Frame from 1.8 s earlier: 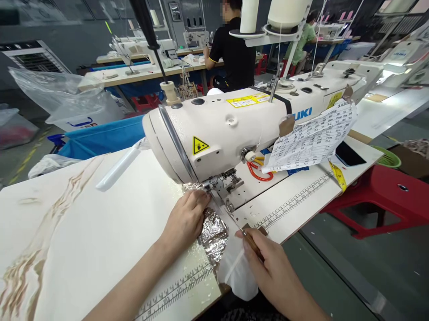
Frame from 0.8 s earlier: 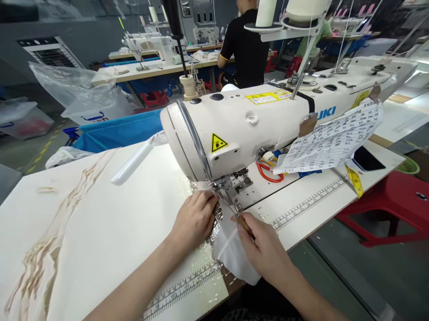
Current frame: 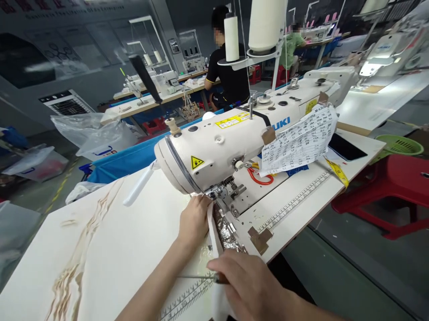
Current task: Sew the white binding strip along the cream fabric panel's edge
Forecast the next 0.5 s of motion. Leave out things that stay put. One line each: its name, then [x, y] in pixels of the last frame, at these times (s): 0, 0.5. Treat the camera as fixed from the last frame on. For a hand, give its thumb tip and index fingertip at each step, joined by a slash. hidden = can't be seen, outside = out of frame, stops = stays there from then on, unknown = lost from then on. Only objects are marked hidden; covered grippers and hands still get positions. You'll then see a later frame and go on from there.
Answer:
cream fabric panel: [216, 248] [218, 227]
right hand: [230, 276]/[209, 270] [235, 222]/[230, 216]

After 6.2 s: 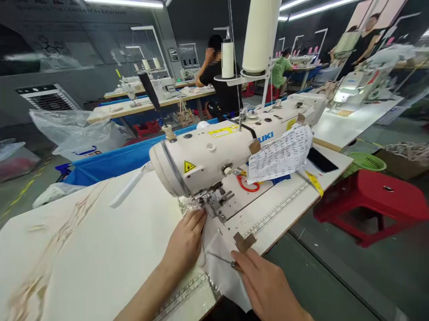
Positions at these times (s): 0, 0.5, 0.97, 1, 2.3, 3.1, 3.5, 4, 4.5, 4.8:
wooden-handled awl: [231, 263] [225, 260] [220, 250] [220, 250] [217, 239] [224, 247] [243, 242] [244, 240] [245, 238] [236, 243]
cream fabric panel: [218, 260] [216, 245] [217, 252] [217, 250] [202, 243] [206, 235] [187, 213] [185, 210] [182, 208] [181, 202]
left hand: [197, 228]/[207, 216] [203, 232]/[210, 215] [206, 236]/[211, 220] [207, 236]/[211, 219] [192, 223]/[198, 210] [209, 235]/[209, 218] [209, 233]/[207, 216] [208, 235]/[208, 217] [208, 236]/[209, 218] [206, 232]/[207, 215]
right hand: [248, 271]/[228, 255] [239, 266]/[231, 259] [235, 262]/[226, 253] [235, 261]/[226, 252] [225, 244]/[214, 239] [230, 253]/[222, 257] [241, 245]/[242, 256] [241, 244]/[242, 252] [243, 245]/[237, 230] [234, 246]/[227, 239]

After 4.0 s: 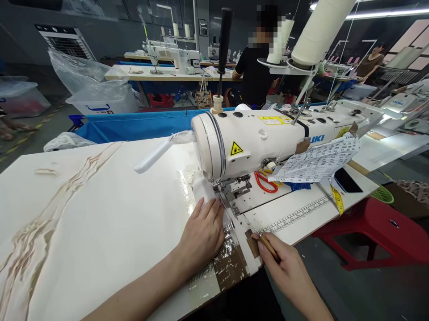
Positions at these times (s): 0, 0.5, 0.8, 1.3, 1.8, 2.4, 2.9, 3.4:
wooden-handled awl: [263, 239] [264, 238] [256, 240] hidden hidden [244, 223] [247, 226] [243, 226]
cream fabric panel: [204, 193] [203, 190] [201, 184] [200, 177] [198, 172] [199, 167] [195, 167] [195, 167]
left hand: [223, 223]/[224, 206] [224, 225]/[225, 207] [221, 220]/[223, 203] [216, 212]/[221, 199] [213, 210]/[218, 197] [199, 162]/[201, 157] [157, 227]/[168, 210] outside
right hand: [260, 242]/[257, 250] [261, 243]/[254, 226] [254, 242]/[246, 233] [225, 229]/[218, 217] [226, 225]/[219, 211] [244, 227]/[238, 217] [245, 232]/[241, 213] [244, 235]/[239, 215]

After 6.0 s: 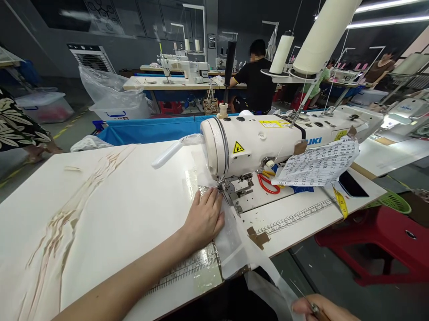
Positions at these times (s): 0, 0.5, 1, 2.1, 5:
wooden-handled awl: hidden hidden [286, 280] [251, 260] hidden
cream fabric panel: [235, 245] [239, 239] [240, 231] [232, 231] [230, 215]
left hand: [223, 210]/[222, 194] [224, 215]/[227, 202] [225, 216]/[227, 203] [215, 206]/[222, 198] unknown

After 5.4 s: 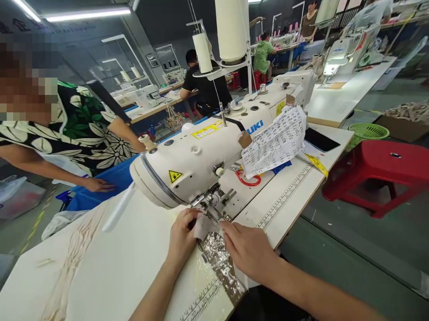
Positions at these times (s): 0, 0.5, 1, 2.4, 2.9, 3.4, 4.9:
wooden-handled awl: hidden hidden hidden [265, 281] [263, 274] [261, 268] [229, 231]
cream fabric panel: [205, 226] [204, 226] [204, 226] [230, 252] [240, 248] [243, 267] [225, 261]
left hand: [202, 217]/[203, 220] [202, 215]/[203, 218] [203, 215]/[203, 215] [202, 236]/[213, 216] [203, 233]/[212, 215] [202, 232]/[211, 216] [201, 229]/[209, 220]
right hand: [226, 235]/[219, 226] [224, 232]/[216, 223] [224, 233]/[216, 223] [269, 287]/[252, 282] unknown

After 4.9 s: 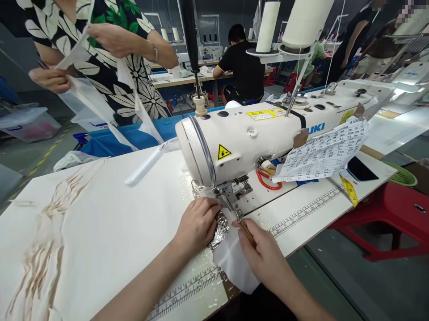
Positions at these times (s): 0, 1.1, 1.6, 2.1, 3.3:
cream fabric panel: [233, 254] [214, 239] [219, 230] stops
left hand: [213, 214]/[223, 208] [212, 201]/[216, 203] stops

